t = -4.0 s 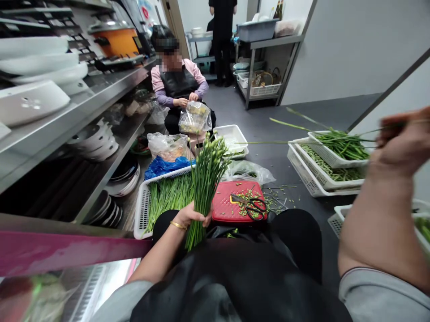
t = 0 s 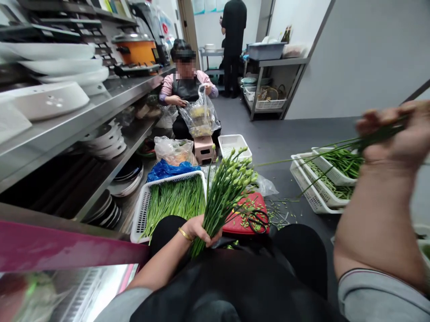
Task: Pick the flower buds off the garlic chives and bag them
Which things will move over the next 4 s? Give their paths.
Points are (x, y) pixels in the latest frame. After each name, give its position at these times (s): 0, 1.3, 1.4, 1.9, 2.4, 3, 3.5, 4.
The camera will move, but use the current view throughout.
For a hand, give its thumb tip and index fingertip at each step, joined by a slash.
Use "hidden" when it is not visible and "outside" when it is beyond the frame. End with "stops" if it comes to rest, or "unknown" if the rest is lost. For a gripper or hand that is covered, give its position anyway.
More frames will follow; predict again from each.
large bunch of garlic chives: (221, 200) (220, 201) (222, 202) (226, 206) (229, 210) (227, 207) (210, 191) (216, 195)
small bunch of garlic chives: (359, 143) (319, 146) (280, 158) (266, 154) (285, 155) (310, 131) (323, 159) (248, 188)
left hand: (208, 244)/(213, 241) (207, 242)/(210, 241) (208, 244)/(210, 244) (209, 249)/(212, 246) (212, 253)/(214, 246) (204, 250)/(209, 243) (218, 213)/(213, 213) (221, 216)/(215, 217)
right hand: (424, 92)/(391, 118) (351, 110)/(336, 125) (288, 135)/(281, 143) (284, 116)/(278, 130) (296, 127)/(286, 135) (360, 68)/(337, 95) (341, 129)/(337, 147) (239, 161)/(242, 162)

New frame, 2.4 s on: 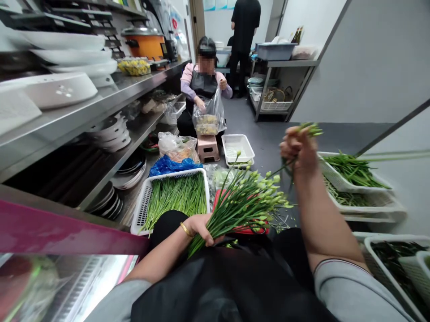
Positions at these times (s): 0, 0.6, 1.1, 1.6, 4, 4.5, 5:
large bunch of garlic chives: (232, 207) (230, 205) (213, 188) (219, 192) (220, 188) (219, 193) (211, 187)
small bunch of garlic chives: (293, 156) (320, 133) (332, 162) (253, 187) (255, 187) (290, 157) (269, 174)
left hand: (213, 248)/(215, 242) (206, 245)/(210, 239) (220, 211)/(215, 210) (223, 214)/(217, 214) (226, 208)/(218, 207) (223, 213)/(217, 210) (219, 202)/(217, 198)
right hand: (308, 128)/(295, 136) (380, 70)/(352, 98) (354, 132)/(348, 150) (245, 160)/(247, 161) (250, 155)/(251, 150) (292, 125)/(285, 136) unknown

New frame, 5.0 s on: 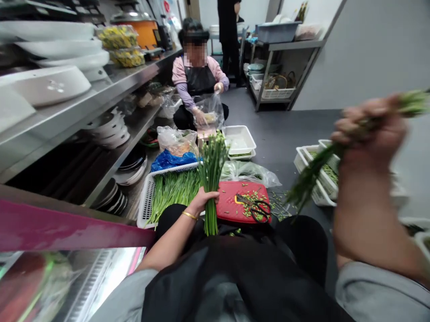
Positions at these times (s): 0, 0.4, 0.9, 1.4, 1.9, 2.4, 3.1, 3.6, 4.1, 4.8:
large bunch of garlic chives: (212, 181) (211, 166) (217, 163) (221, 165) (224, 161) (224, 168) (228, 181) (230, 187) (221, 163) (228, 184)
small bunch of garlic chives: (271, 164) (255, 177) (249, 183) (249, 186) (245, 187) (282, 168) (283, 179) (283, 173) (233, 191) (238, 183)
left hand: (220, 194)/(219, 191) (225, 184)/(228, 180) (234, 173)/(232, 174) (238, 179)/(234, 178) (238, 182)/(236, 176) (233, 194)/(230, 191) (236, 209)/(231, 206) (233, 210)/(230, 209) (228, 186)/(230, 179) (229, 219)/(237, 215)

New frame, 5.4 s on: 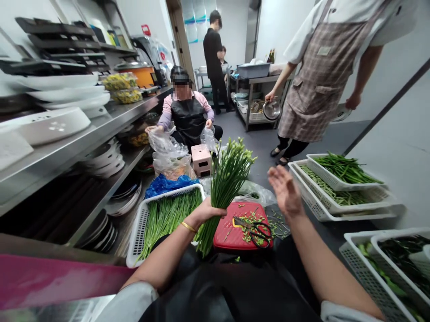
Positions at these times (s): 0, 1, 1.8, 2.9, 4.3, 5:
large bunch of garlic chives: (222, 192) (228, 204) (222, 197) (232, 212) (223, 211) (225, 224)
black scissors: (255, 230) (255, 230) (253, 225) (284, 232) (273, 230) (277, 231)
left hand: (229, 215)/(223, 211) (224, 227)/(220, 219) (214, 215)/(210, 212) (227, 243)/(221, 240) (220, 248)/(212, 249) (221, 255)/(214, 252)
right hand: (283, 179)/(270, 168) (261, 170)/(254, 168) (260, 233)/(260, 231) (275, 238)/(276, 241) (269, 238)/(267, 241) (270, 239)/(276, 245)

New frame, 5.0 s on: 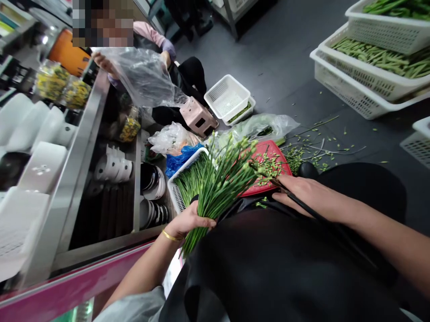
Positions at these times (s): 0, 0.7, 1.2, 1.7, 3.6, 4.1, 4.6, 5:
large bunch of garlic chives: (216, 193) (217, 200) (221, 205) (223, 206) (218, 205) (219, 208) (205, 197) (207, 199)
black scissors: (275, 183) (288, 186) (276, 188) (273, 184) hidden (309, 169) (288, 182) (275, 191)
right hand: (272, 192)/(281, 194) (284, 196)/(295, 199) (268, 195)/(281, 200) (269, 191)/(280, 195) unknown

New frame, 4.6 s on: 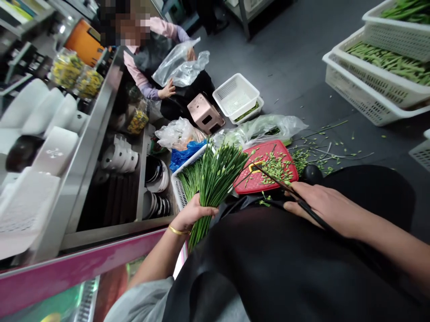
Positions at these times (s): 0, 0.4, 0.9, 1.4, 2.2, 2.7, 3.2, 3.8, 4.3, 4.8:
large bunch of garlic chives: (213, 188) (214, 190) (214, 190) (203, 186) (185, 166) (190, 171) (205, 181) (212, 179) (215, 178) (215, 178)
black scissors: (294, 180) (281, 188) (281, 193) (295, 186) (247, 182) (270, 166) (284, 167) (284, 168) (287, 168) (289, 164)
left hand: (219, 212)/(214, 211) (222, 216)/(216, 214) (222, 215)/(217, 213) (214, 205)/(209, 208) (200, 185)/(205, 179) (203, 189)/(203, 184) (212, 207)/(212, 199) (218, 207)/(218, 199) (221, 206)/(219, 200) (220, 204)/(216, 199)

